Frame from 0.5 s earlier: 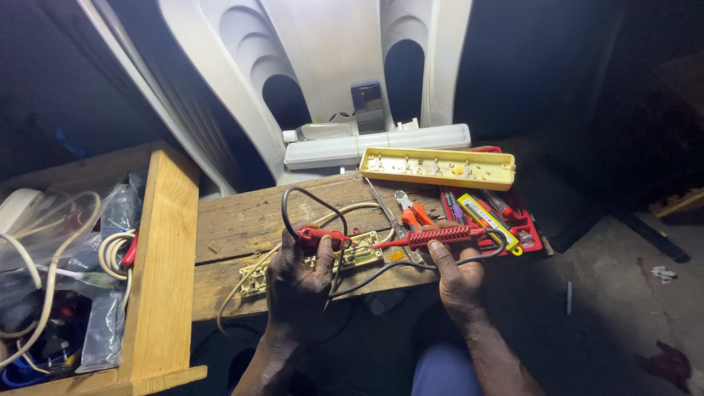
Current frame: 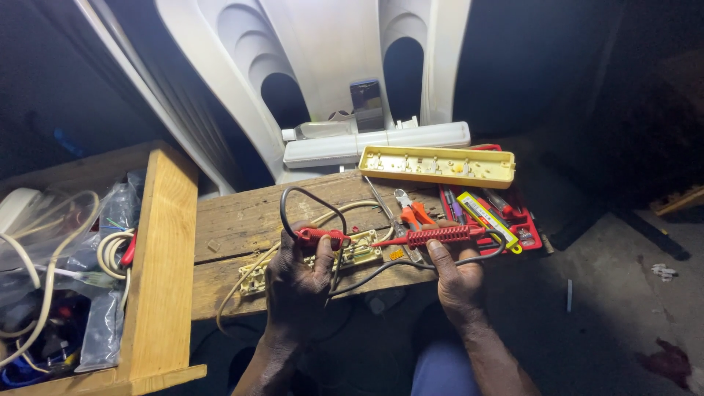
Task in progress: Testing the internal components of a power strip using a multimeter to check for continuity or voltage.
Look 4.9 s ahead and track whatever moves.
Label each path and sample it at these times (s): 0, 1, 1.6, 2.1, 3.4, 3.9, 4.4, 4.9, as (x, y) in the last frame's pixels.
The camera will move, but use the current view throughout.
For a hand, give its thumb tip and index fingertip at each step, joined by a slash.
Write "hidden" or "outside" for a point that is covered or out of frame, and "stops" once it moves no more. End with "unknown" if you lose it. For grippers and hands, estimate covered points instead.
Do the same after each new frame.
red tester probe: (322, 236) (321, 237) (310, 236) (309, 238) (274, 295) (261, 337) (258, 343) (257, 343)
red tester probe with long tip: (438, 235) (435, 233) (435, 234) (436, 233) (462, 260) (454, 307) (460, 304) (460, 325)
left hand: (326, 241)/(316, 231) (325, 243)/(315, 231) (314, 240)/(303, 231) (311, 240)/(304, 236) (269, 297)/(251, 288) (256, 338)/(238, 331) (254, 345)/(236, 333) (254, 345)/(234, 335)
right hand: (432, 244)/(440, 226) (430, 241)/(437, 225) (430, 241)/(437, 224) (433, 240)/(440, 224) (470, 261)/(479, 252) (466, 307)/(481, 288) (469, 307)/(480, 287) (464, 325)/(476, 314)

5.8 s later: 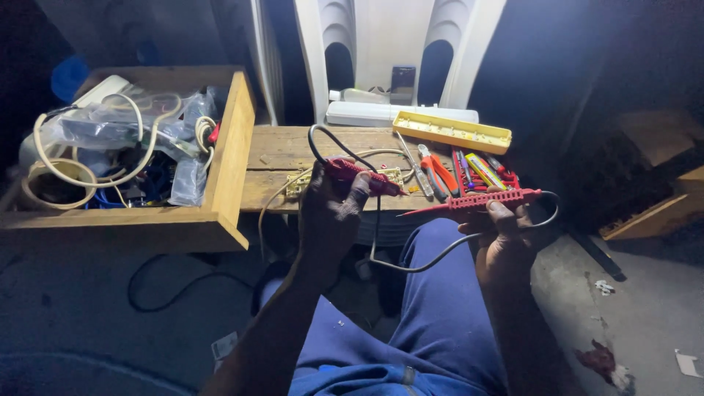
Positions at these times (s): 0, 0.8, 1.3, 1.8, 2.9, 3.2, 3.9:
red tester probe: (362, 179) (367, 177) (370, 176) (366, 171) (348, 157) stops
red tester probe with long tip: (480, 201) (482, 198) (486, 197) (486, 196) (460, 174) (461, 174) (455, 172)
left hand: (368, 174)/(353, 164) (384, 172)/(373, 161) (374, 172)/(363, 161) (374, 167)/(365, 157) (346, 154)/(336, 155) stops
right hand: (485, 205)/(490, 193) (483, 203)/(495, 187) (486, 200)/(496, 188) (479, 198)/(501, 185) (459, 171)/(464, 171) (459, 171)/(465, 168) (453, 172)/(458, 163)

